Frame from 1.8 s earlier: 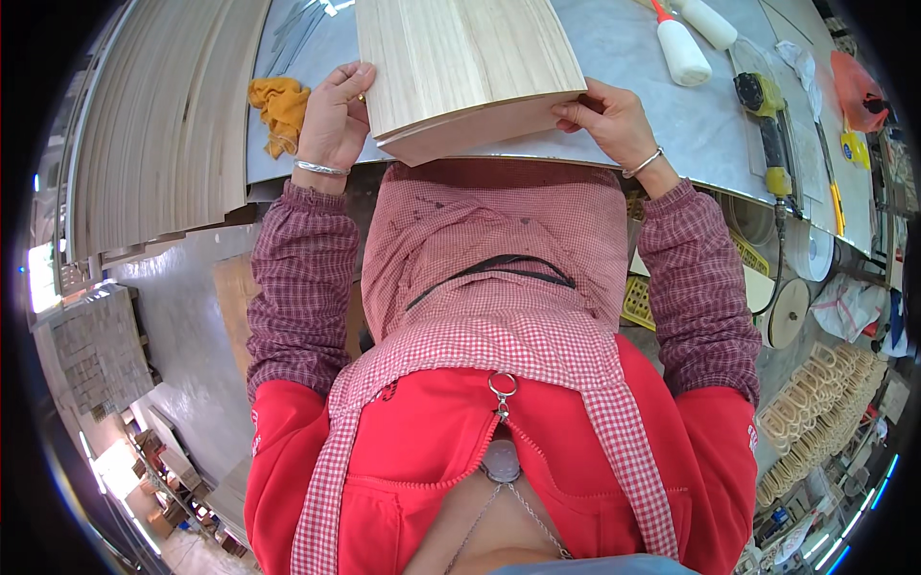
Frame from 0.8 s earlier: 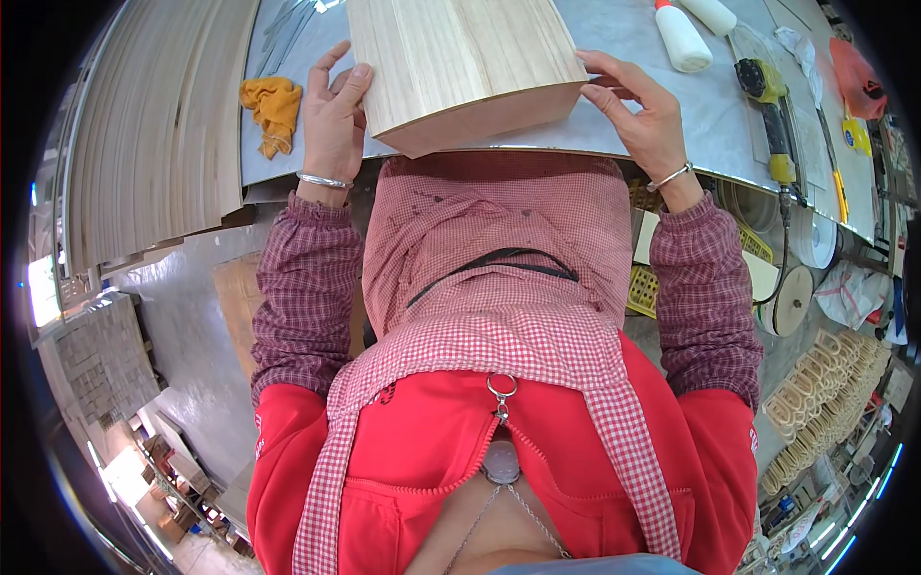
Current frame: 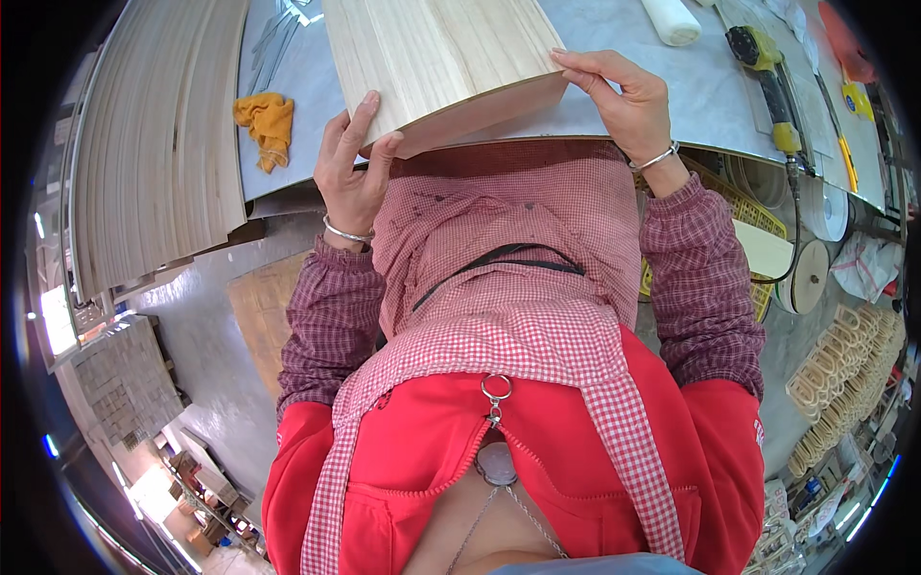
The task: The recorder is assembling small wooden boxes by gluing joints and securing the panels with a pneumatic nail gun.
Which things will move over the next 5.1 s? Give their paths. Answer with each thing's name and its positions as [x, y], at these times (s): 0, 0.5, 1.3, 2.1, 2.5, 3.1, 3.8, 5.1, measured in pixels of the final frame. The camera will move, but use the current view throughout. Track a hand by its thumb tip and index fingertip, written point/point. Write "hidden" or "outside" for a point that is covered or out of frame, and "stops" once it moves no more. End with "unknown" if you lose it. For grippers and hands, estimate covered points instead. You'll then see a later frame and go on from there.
wooden box assembly (long panel with end pieces): [443, 62] [458, 59] [462, 61] [460, 65] [451, 46] [440, 42] [427, 27] [412, 29]
right hand: [568, 75]/[557, 57] [583, 84]/[584, 66] [590, 86]/[588, 69] [565, 82]/[553, 55] [567, 78]/[551, 57] [557, 73]/[544, 48] [557, 92]/[555, 61] [519, 67]/[509, 46]

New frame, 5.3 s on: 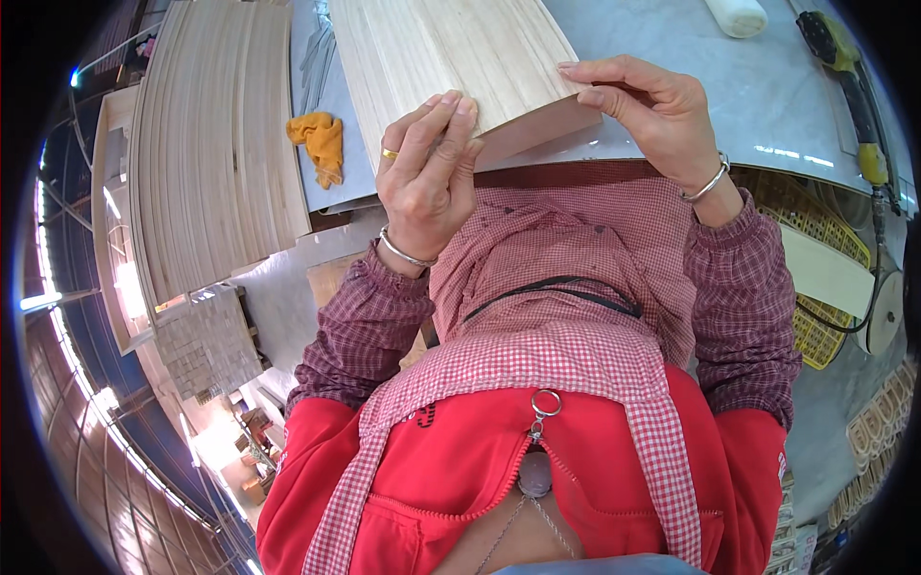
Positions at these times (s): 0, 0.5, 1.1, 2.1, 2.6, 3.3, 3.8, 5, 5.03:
wooden box assembly (long panel with end pieces): [453, 60] [451, 96] [463, 111] [458, 118] [461, 114] [439, 107] [419, 103] [424, 115] [426, 112]
yellow pneumatic nail gun: [843, 75] [816, 52] [852, 99] [592, 157] [581, 149] [570, 144] [488, 161] [489, 166] [482, 167]
left hand: [477, 137]/[480, 107] [460, 140]/[461, 113] [447, 129]/[456, 110] [447, 130]/[449, 114] [450, 130]/[448, 112] [457, 136]/[451, 115] [456, 131]/[453, 114] [429, 148]/[419, 130] [429, 144]/[419, 127]
right hand: [584, 94]/[566, 75] [831, 109]/[851, 92] [840, 141]/[849, 142] [590, 226]/[626, 246] [578, 213]/[607, 220] [555, 210]/[588, 182] [486, 245]/[529, 211] [499, 249]/[527, 232] [494, 250]/[522, 233]

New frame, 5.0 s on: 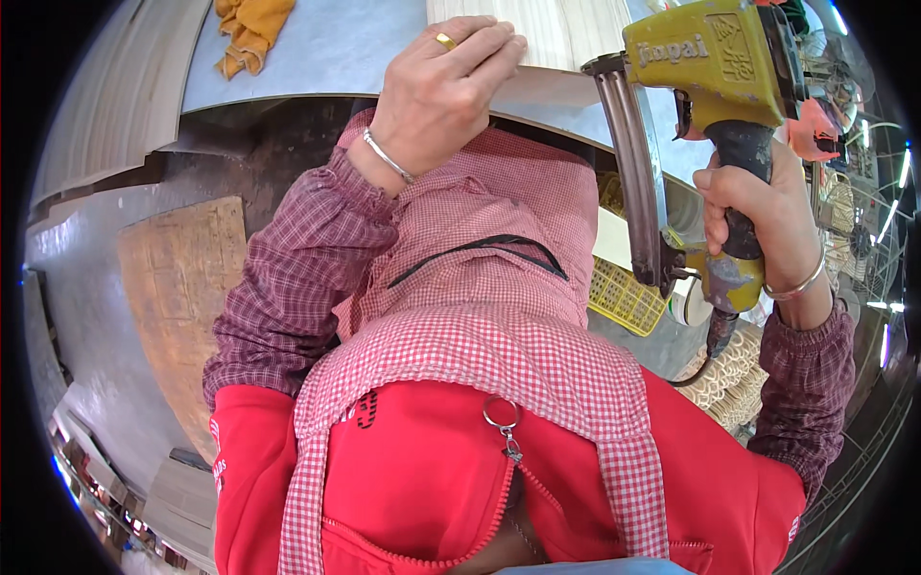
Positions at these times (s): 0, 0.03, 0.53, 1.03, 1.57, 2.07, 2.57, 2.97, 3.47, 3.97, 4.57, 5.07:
wooden box assembly (long panel with end pieces): [540, 32] [540, 30] [538, 35] [542, 35] [538, 33] [543, 31] [548, 29] [545, 25] [542, 22] [541, 9] [544, 8] [554, 3]
yellow pneumatic nail gun: [717, 126] [716, 124] [713, 123] [711, 126] [715, 127] [718, 128] [720, 125] [715, 118] [704, 110] [710, 117] stops
left hand: [498, 60]/[525, 39] [497, 57]/[524, 37] [485, 45]/[476, 15] [486, 66]/[474, 43] [478, 68]/[465, 47] [474, 66]/[462, 65] [475, 65]/[467, 48] [471, 64]/[476, 41] [467, 64]/[475, 39] [477, 58]/[473, 41] [495, 67]/[490, 65] [491, 25]/[489, 11]
right hand: [709, 176]/[698, 172] [709, 175]/[699, 171] [707, 173]/[706, 179] [706, 176]/[715, 188] [707, 179]/[716, 187] [708, 181]/[716, 182] [709, 180]/[717, 182] [710, 177]/[713, 177] [700, 170]/[702, 168] [700, 179]/[702, 176] stops

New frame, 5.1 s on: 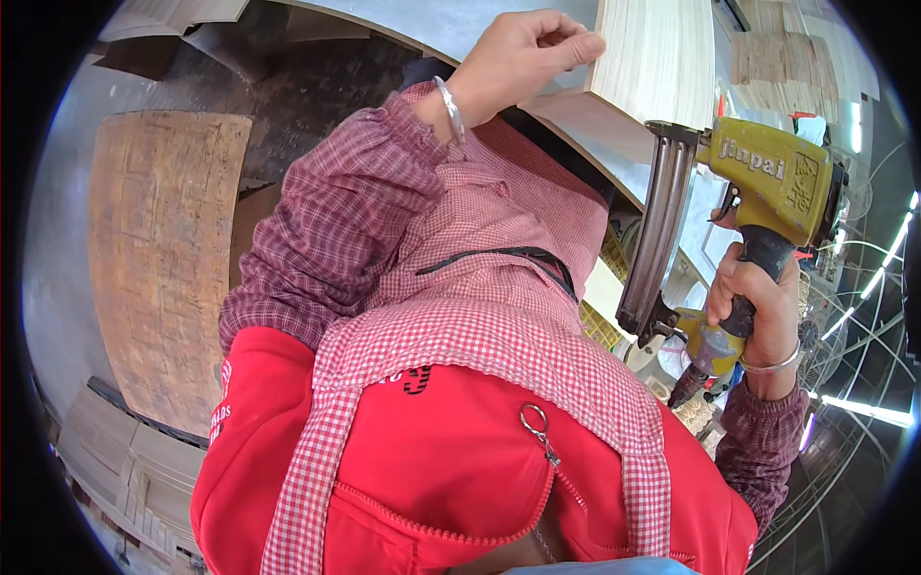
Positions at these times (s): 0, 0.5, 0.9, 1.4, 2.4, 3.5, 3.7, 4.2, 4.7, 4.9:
wooden box assembly (long panel with end pieces): [655, 62] [654, 59] [655, 60] [654, 55] [666, 54] [655, 12] outside outside outside outside
yellow pneumatic nail gun: [751, 223] [754, 220] [755, 222] [753, 214] [747, 202] [705, 241] [703, 227] [711, 221] [714, 232] [714, 232]
left hand: [591, 54]/[591, 39] [584, 95]/[607, 73] [588, 95]/[601, 72] [610, 55]/[599, 41] [619, 67]/[605, 45] [675, 17]/outside [697, 50]/[667, 22] [664, 13]/[655, 6] outside outside
right hand: [729, 266]/[729, 263] [730, 266]/[730, 262] [730, 267]/[729, 264] [726, 265]/[726, 263] [719, 259]/[716, 252] [693, 267]/[708, 256] [687, 248]/[706, 242] [695, 218]/[716, 221] [682, 157]/[697, 162] [678, 150]/[694, 160]

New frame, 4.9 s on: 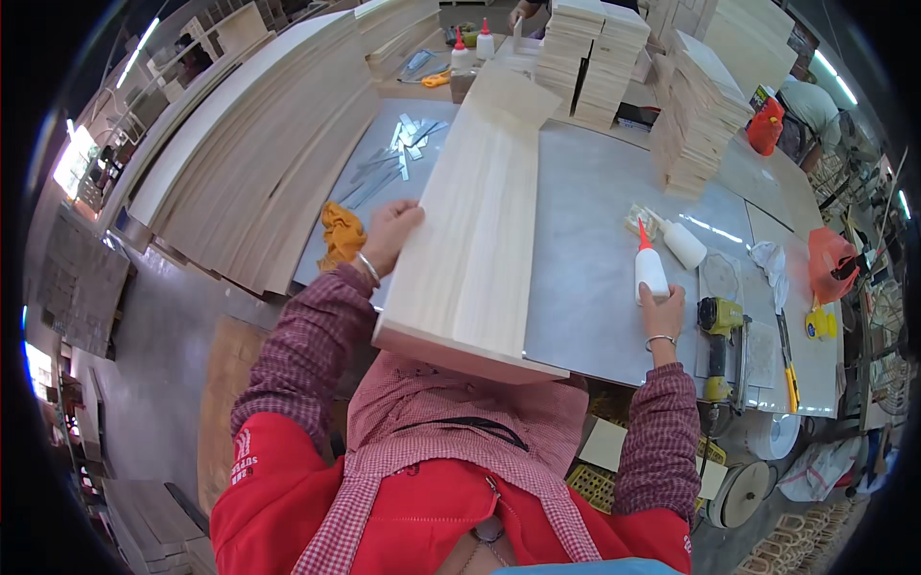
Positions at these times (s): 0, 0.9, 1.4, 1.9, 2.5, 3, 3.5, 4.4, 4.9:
wooden box assembly (long panel with end pieces): [472, 216] [494, 223] hidden hidden [491, 209] [492, 210] [491, 211] [473, 263] [482, 262]
white glue bottle with red nozzle: [651, 270] [605, 114] [534, 84] [530, 81] [547, 82] [581, 90] [610, 97] [646, 231] [560, 297]
left hand: [416, 211]/[425, 211] [487, 264]/[487, 235] unknown
right hand: [642, 288]/[669, 285] [621, 107]/[624, 113] [537, 69]/[553, 78] [531, 67]/[550, 76] [547, 70]/[568, 75] [580, 78]/[601, 83] [611, 86]/[630, 93] [666, 223]/[661, 223] [570, 281]/[580, 263]

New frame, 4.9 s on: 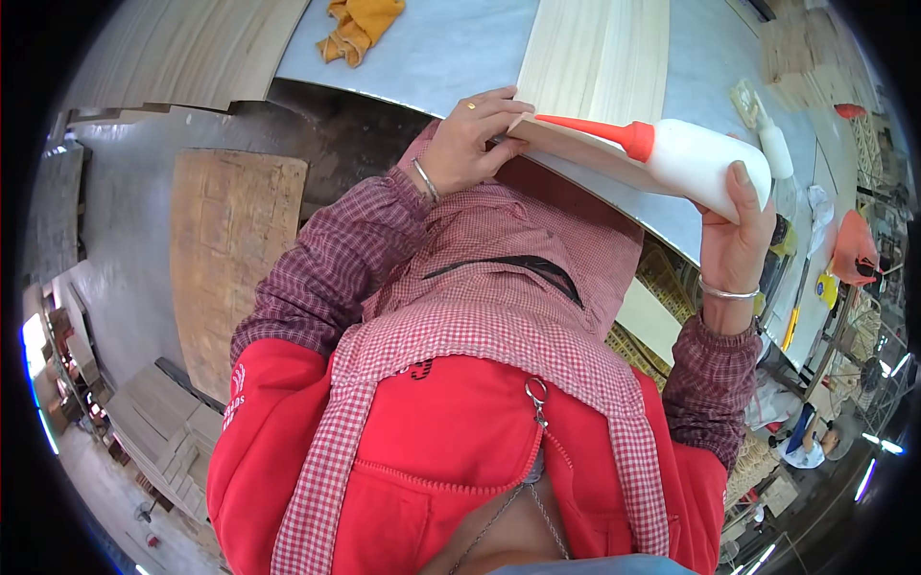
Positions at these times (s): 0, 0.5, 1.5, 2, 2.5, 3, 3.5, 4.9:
wooden box assembly (long panel with end pieces): [593, 75] [590, 77] [589, 101] [596, 108] [624, 69] [640, 40] [597, 17] [597, 17]
white glue bottle with red nozzle: [698, 164] [677, 148] [754, 224] [770, 253] [781, 227] [766, 165] [754, 169] [754, 169]
left hand: [520, 147]/[531, 122] [521, 146]/[533, 122] [508, 144]/[512, 126] [501, 142]/[503, 130] [488, 150]/[503, 129] [483, 155]/[503, 129] [212, 78]/[209, 67] [304, 55]/outside
right hand: [736, 165]/[728, 137] [725, 157]/[726, 133] [771, 235]/[773, 220] [778, 263]/[778, 253] [778, 238]/[767, 223] [764, 177]/[756, 185] [761, 193]/[767, 198] outside

